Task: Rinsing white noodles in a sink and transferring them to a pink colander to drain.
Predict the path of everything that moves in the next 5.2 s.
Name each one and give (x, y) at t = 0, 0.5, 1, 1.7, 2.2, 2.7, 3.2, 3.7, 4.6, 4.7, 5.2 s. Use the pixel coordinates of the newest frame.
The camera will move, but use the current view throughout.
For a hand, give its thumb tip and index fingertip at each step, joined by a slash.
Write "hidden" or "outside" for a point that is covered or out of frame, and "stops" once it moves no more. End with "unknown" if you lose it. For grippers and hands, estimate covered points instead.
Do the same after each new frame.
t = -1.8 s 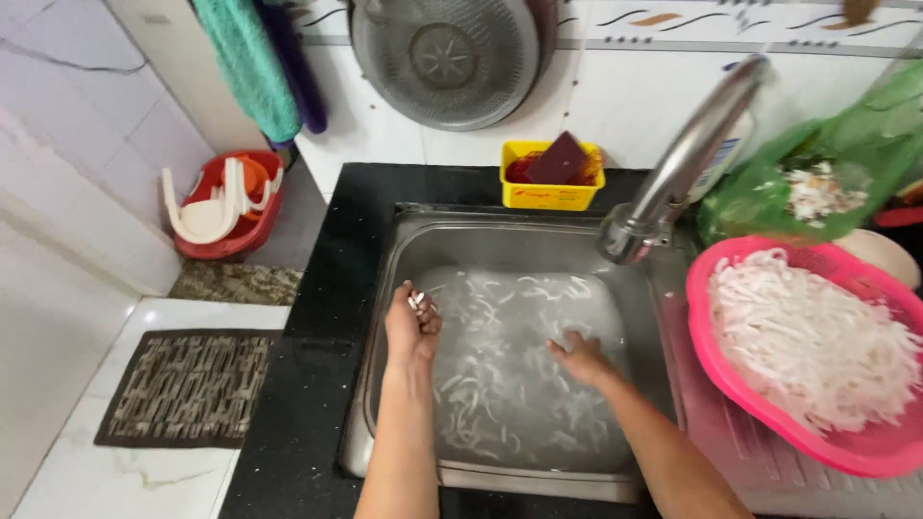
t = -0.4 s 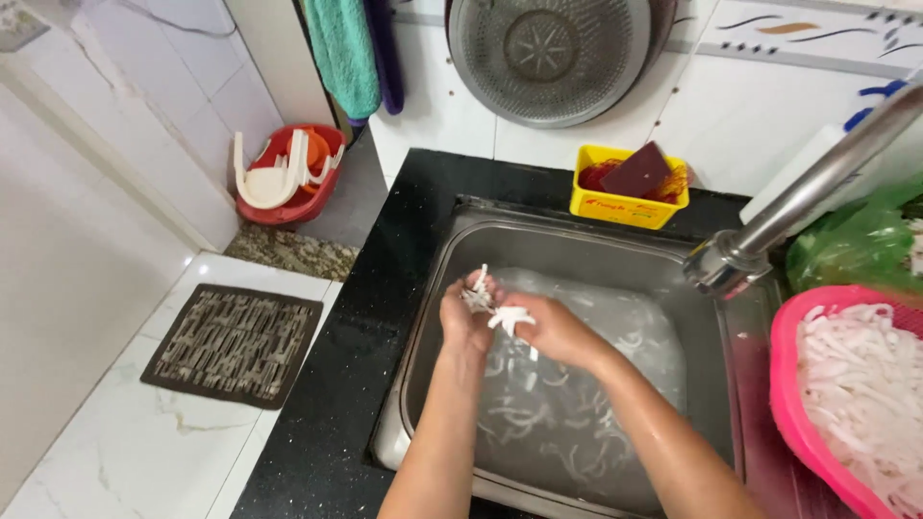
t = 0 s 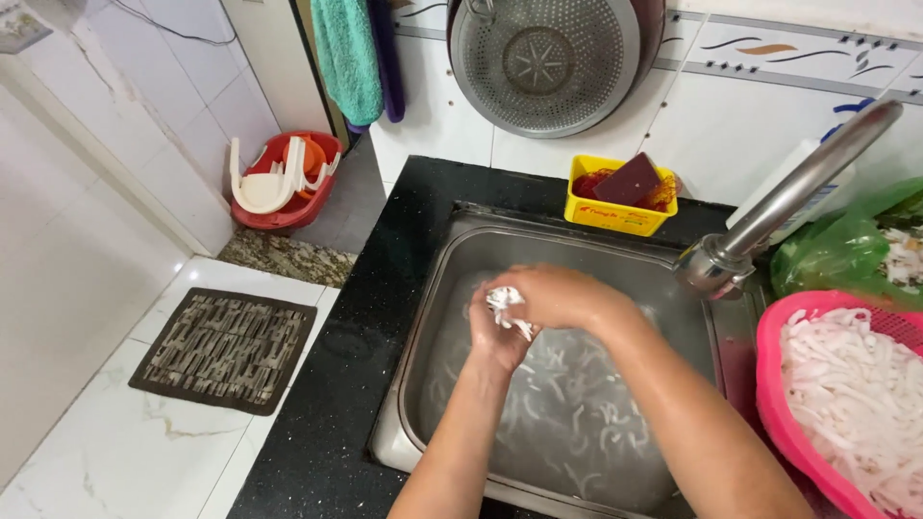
handful of white noodles: (506, 307) (478, 298) (482, 296) (484, 290) (533, 325) (519, 307) (525, 307) (517, 301) (491, 294) stops
left hand: (488, 279)/(519, 279) (471, 275)/(480, 280) (471, 271)/(482, 276) (477, 270)/(484, 273) (523, 282)/(546, 280) (510, 280)/(525, 287) (520, 280)/(529, 287) (512, 273)/(521, 278) (476, 265)/(499, 267) stops
right hand: (501, 316)/(490, 293) (550, 312)/(560, 301) (474, 381)/(474, 340) (499, 454)/(500, 455) (528, 294)/(525, 283) (589, 305)/(581, 307) (562, 463)/(574, 472) (519, 414)/(500, 406) (563, 303)/(561, 305) (548, 337)/(558, 319) (484, 439)/(470, 422)

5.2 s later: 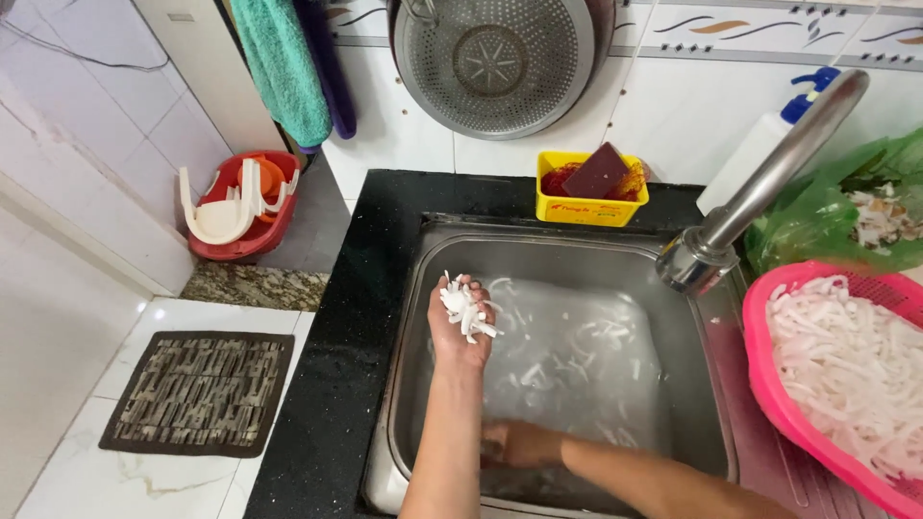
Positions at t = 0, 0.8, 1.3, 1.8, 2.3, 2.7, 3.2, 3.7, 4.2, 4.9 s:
handful of white noodles: (464, 307) (495, 314) (487, 313) (478, 308) (479, 309) (469, 307) (468, 304) (461, 302) (465, 303) (485, 314)
left hand: (446, 278)/(462, 280) (477, 277)/(502, 274) (465, 286)/(491, 283) (456, 283)/(480, 278) (458, 284)/(478, 282) (445, 281)/(465, 281) (446, 280)/(469, 275) (438, 278)/(458, 279) (442, 279)/(463, 278) (462, 274)/(490, 284)
right hand: (477, 461)/(461, 443) (492, 283)/(490, 271) (501, 303)/(483, 284) (556, 312)/(565, 300) (467, 359)/(478, 306) (489, 450)/(478, 446) (529, 389)/(524, 376) (546, 462)/(543, 433) (536, 486)/(543, 494) (487, 303)/(472, 290)

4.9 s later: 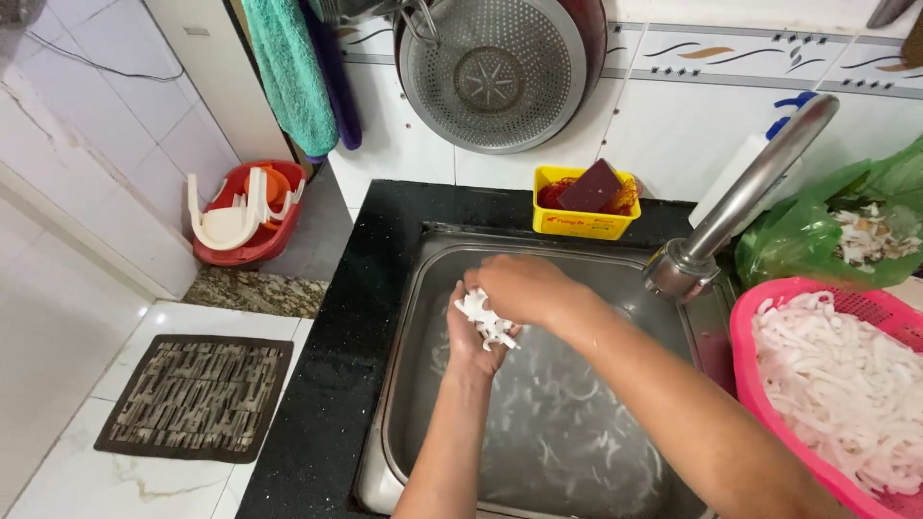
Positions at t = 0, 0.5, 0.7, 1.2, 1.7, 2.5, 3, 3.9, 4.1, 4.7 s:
handful of white noodles: (486, 319) (479, 309) (478, 306) (471, 304) (469, 301) (504, 312) (715, 344) hidden hidden hidden
left hand: (465, 279)/(492, 290) (454, 281)/(481, 283) (453, 281)/(482, 278) (442, 282)/(470, 276) (441, 280)/(468, 276) (482, 282)/(510, 285) (696, 303)/(726, 315) (916, 374)/outside outside (592, 381)/(588, 332)
right hand: (488, 307)/(474, 294) (537, 284)/(534, 278) (524, 348)/(542, 315) (466, 472)/(450, 438) (542, 487)/(521, 479) (665, 387)/(655, 380) outside outside (922, 418)/outside (736, 414)/(723, 392)

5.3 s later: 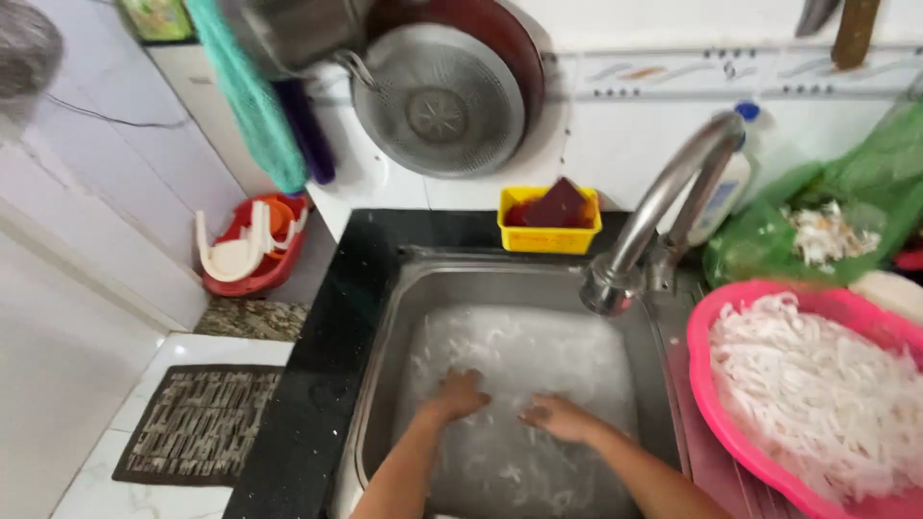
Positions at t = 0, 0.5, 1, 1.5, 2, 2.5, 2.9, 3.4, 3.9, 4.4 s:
handful of white noodles: hidden (534, 500) (553, 471) (566, 485) (576, 497) (603, 455) hidden hidden hidden hidden
left hand: (489, 398)/(478, 378) (522, 490)/(518, 492) (476, 379)/(482, 377) (505, 438)/(499, 427) (576, 500)/(611, 498) (478, 396)/(477, 392) (492, 395)/(486, 386) (444, 378)/(424, 349) (495, 377)/(486, 352) (539, 500)/(530, 504)
right hand: (520, 411)/(533, 397) (539, 491)/(532, 490) (523, 463)/(525, 472) (557, 450)/(565, 447) (563, 476)/(575, 486) (576, 424)/(566, 427) (795, 335)/(799, 316) (560, 360)/(564, 339) (550, 368)/(563, 363) (552, 477)/(558, 472)

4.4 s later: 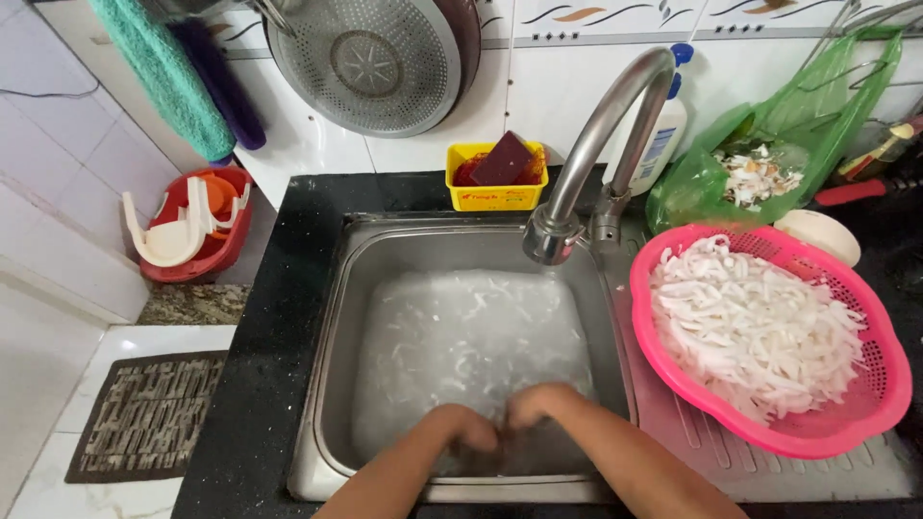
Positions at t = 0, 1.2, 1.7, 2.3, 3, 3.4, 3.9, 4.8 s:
handful of white noodles: hidden hidden (510, 457) hidden hidden (502, 453) (591, 358) hidden
left hand: (500, 462)/(492, 467) (472, 453)/(463, 460) (480, 375)/(491, 389) (513, 356)/(495, 331) (474, 445)/(494, 445) (511, 435)/(527, 438) (430, 365)/(441, 355) (448, 367)/(438, 347)
right hand: (512, 439)/(518, 434) (515, 412)/(532, 414) (493, 451)/(491, 468) (531, 336)/(532, 331) (510, 429)/(518, 431) (510, 436)/(507, 444) (568, 348)/(567, 354) (522, 368)/(520, 355)

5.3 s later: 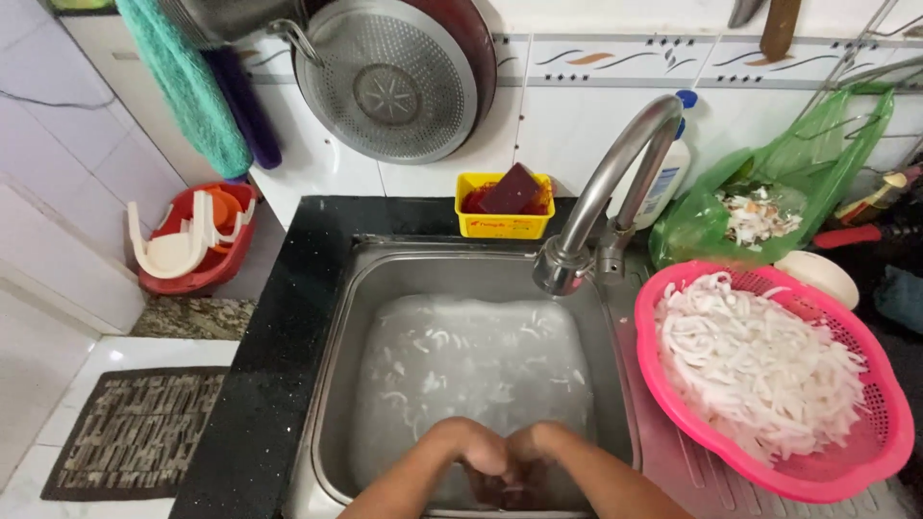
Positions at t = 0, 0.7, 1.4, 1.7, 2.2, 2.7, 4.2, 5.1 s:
handful of white noodles: hidden hidden hidden hidden (517, 493) (523, 408) hidden (515, 453)
left hand: (514, 484)/(500, 495) (465, 384)/(453, 367) (489, 380)/(489, 375) (485, 438)/(483, 409) (542, 486)/(530, 507) (427, 362)/(414, 337) (453, 448)/(443, 450) (426, 381)/(428, 372)
right hand: (515, 477)/(513, 479) (490, 389)/(493, 383) (546, 402)/(548, 383) (510, 454)/(520, 449) (502, 465)/(504, 488) (498, 389)/(501, 407) (557, 419)/(561, 426) (491, 448)/(490, 454)

